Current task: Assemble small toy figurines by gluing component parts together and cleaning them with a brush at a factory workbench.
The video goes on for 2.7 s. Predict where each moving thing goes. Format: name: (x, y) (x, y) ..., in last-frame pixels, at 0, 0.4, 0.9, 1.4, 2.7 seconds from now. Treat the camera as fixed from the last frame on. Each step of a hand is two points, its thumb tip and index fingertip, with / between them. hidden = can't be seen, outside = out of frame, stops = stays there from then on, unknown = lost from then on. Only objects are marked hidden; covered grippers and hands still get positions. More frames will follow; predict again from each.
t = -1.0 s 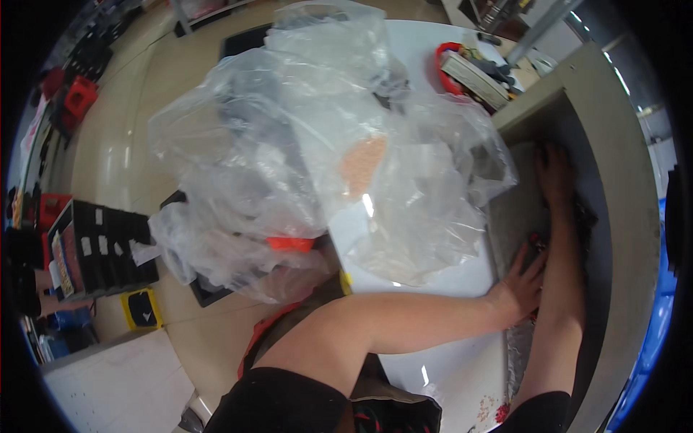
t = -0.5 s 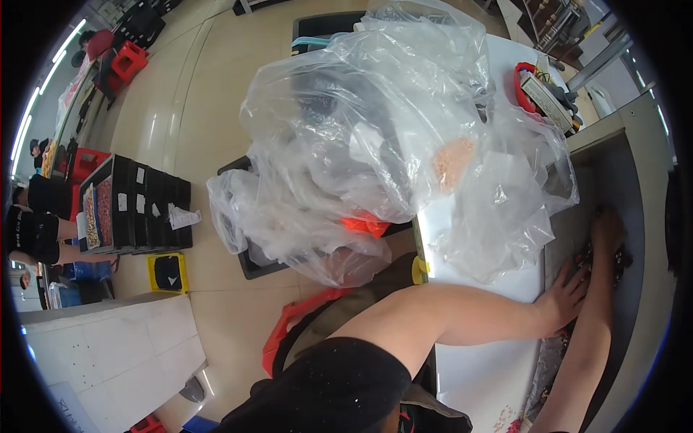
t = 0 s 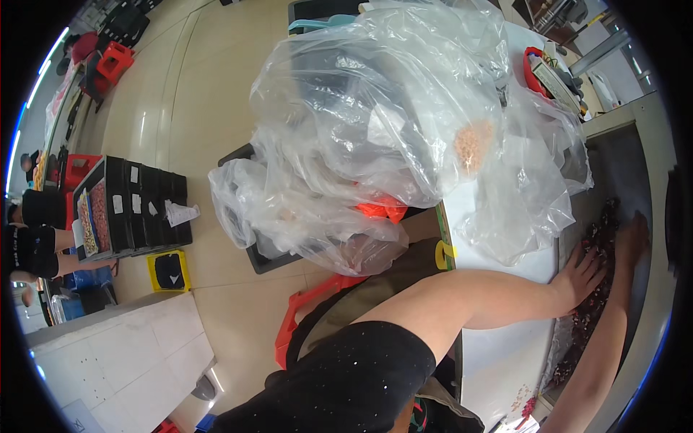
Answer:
pile of small dark toy parts: (592, 284) (593, 270) (598, 284) (596, 286) (622, 305)
left hand: (573, 310)/(598, 264) (580, 307)/(603, 264) (582, 302)/(600, 260) (583, 318)/(603, 293) (600, 313)/(613, 308)
right hand: (623, 220)/(629, 214) (606, 199)/(611, 190) (617, 230)/(621, 227) (613, 307)/(621, 306) (625, 255)/(632, 250)

